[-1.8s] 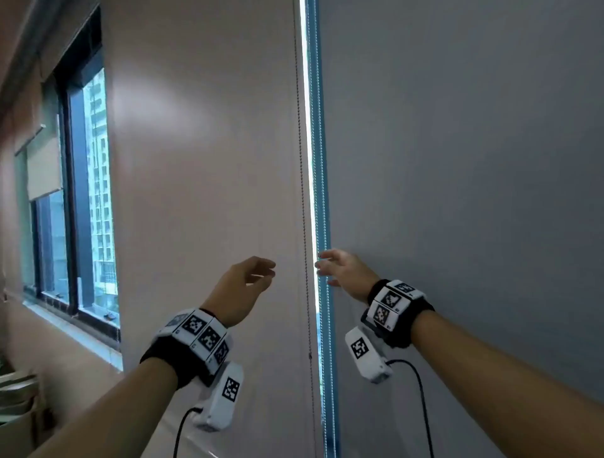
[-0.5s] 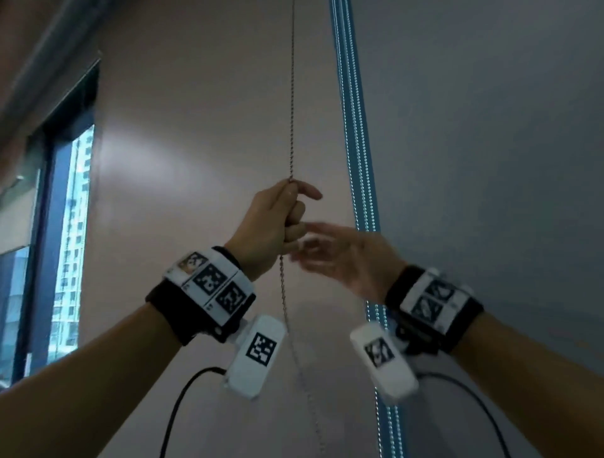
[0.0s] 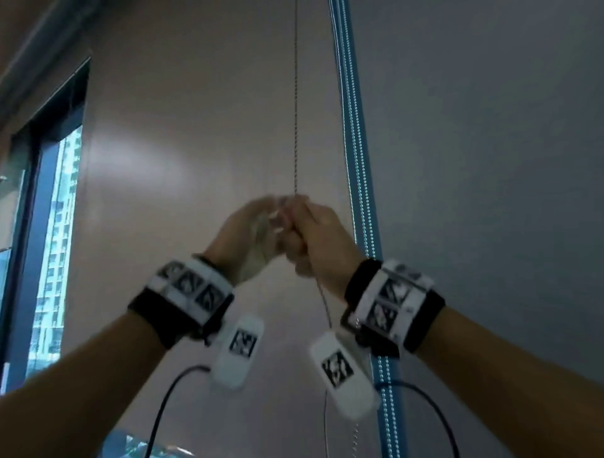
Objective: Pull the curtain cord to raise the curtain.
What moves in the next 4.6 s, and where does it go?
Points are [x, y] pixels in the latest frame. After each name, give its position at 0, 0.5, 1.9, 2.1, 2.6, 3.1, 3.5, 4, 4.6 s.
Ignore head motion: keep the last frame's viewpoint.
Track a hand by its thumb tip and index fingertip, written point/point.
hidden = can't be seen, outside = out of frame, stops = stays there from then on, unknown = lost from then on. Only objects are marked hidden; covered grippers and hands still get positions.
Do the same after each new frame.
metal beaded curtain cord: [300, 227] [310, 224] [294, 179] [282, 188] [302, 167] [259, 168] [299, 167] [283, 136] [293, 150]
beige roller curtain: [212, 208] [204, 175] [180, 35] [163, 17] [180, 12] outside outside outside outside
left hand: [281, 203]/[306, 209] [313, 220]/[331, 244] [249, 132]/[287, 142] [279, 88]/[308, 111] [307, 169]/[316, 189] [263, 69]/[286, 84] [301, 163]/[316, 180] [261, 75]/[303, 100] [296, 138]/[312, 157]
right hand: [292, 197]/[291, 224] [321, 190]/[295, 189] [285, 176]/[284, 208] [271, 235]/[284, 280] [315, 85]/[289, 107] [261, 237]/[260, 264] [309, 117]/[286, 128] [278, 130]/[271, 155] [317, 119]/[285, 131]

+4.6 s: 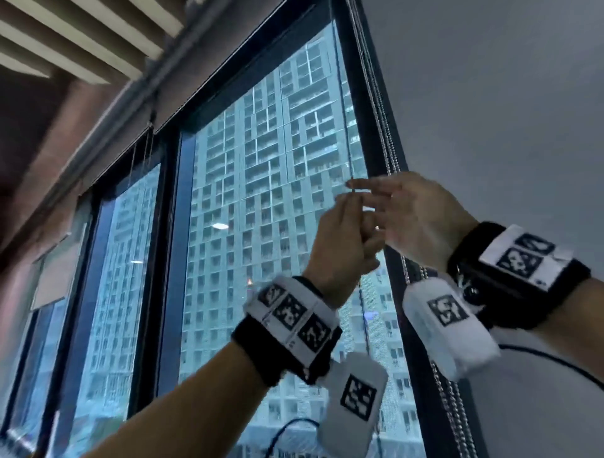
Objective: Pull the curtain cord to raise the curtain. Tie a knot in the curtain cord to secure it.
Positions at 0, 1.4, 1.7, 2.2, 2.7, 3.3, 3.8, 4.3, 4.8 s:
metal beaded curtain cord: [355, 208] [369, 279] [367, 338] [351, 346] [352, 309] [331, 283] [322, 288] [332, 303] [339, 293]
left hand: [359, 198]/[378, 215] [374, 323]/[394, 328] [329, 343]/[349, 323] [316, 348]/[328, 334] [342, 346]/[355, 350] [327, 308]/[356, 253] [314, 295]/[348, 256] [333, 331]/[362, 265] [339, 325]/[367, 264]
right hand: [376, 179]/[343, 190] [358, 286]/[351, 309] [344, 350]/[349, 367] [373, 357]/[389, 391] [369, 299]/[375, 323] [356, 291]/[355, 300] [351, 302]/[343, 314] [344, 322]/[340, 326] [328, 295]/[333, 287]

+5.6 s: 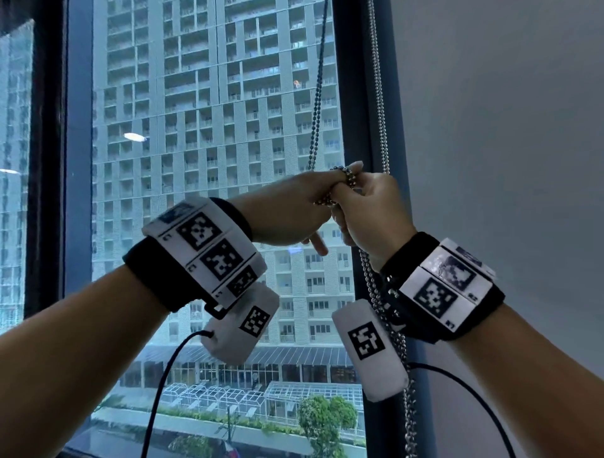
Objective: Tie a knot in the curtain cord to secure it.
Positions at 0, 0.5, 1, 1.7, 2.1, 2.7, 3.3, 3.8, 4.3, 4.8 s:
metal beaded curtain cord: [342, 184] [349, 187] [343, 197] [340, 181] [331, 195] [318, 189] [326, 209] [325, 225] [326, 228] [334, 240]
left hand: [330, 207]/[367, 168] [346, 188]/[367, 199] [347, 182]/[367, 160] [337, 177]/[357, 139] [331, 182]/[352, 183] [289, 174]/[293, 193] [307, 196]/[311, 216] [313, 224]/[327, 236] [316, 224]/[316, 229] [329, 249]/[338, 256]
right hand: [335, 189]/[328, 199] [343, 186]/[333, 199] [357, 189]/[344, 190] [346, 174]/[343, 181] [332, 188]/[311, 187] [392, 160]/[388, 176] [360, 210]/[366, 238] [347, 234]/[337, 250] [351, 238]/[343, 245] [352, 242]/[347, 247]

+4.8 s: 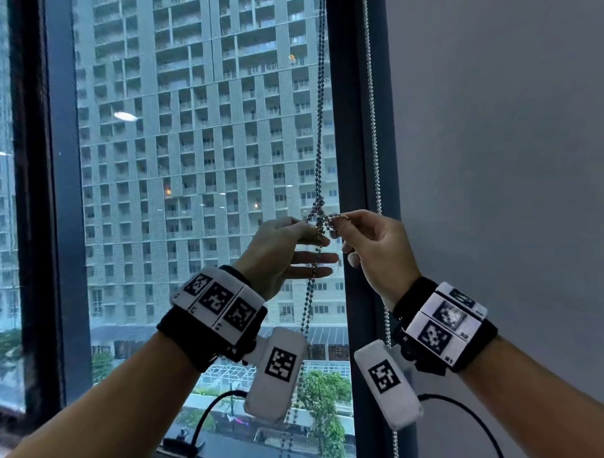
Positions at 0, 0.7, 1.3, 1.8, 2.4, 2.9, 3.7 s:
metal beaded curtain cord: [319, 217] [323, 235] [328, 258] [335, 268] [336, 272] stops
left hand: [314, 225]/[323, 233] [319, 239]/[322, 243] [319, 277]/[323, 281] [329, 305]/[334, 316] [324, 306]/[332, 318] [329, 290]/[337, 297] [323, 299]/[337, 313]
right hand: [338, 219]/[332, 224] [336, 242]/[337, 253] [332, 270]/[330, 282] [340, 275]/[337, 283] [338, 282]/[337, 292] [339, 293]/[334, 285] [342, 294]/[335, 293]

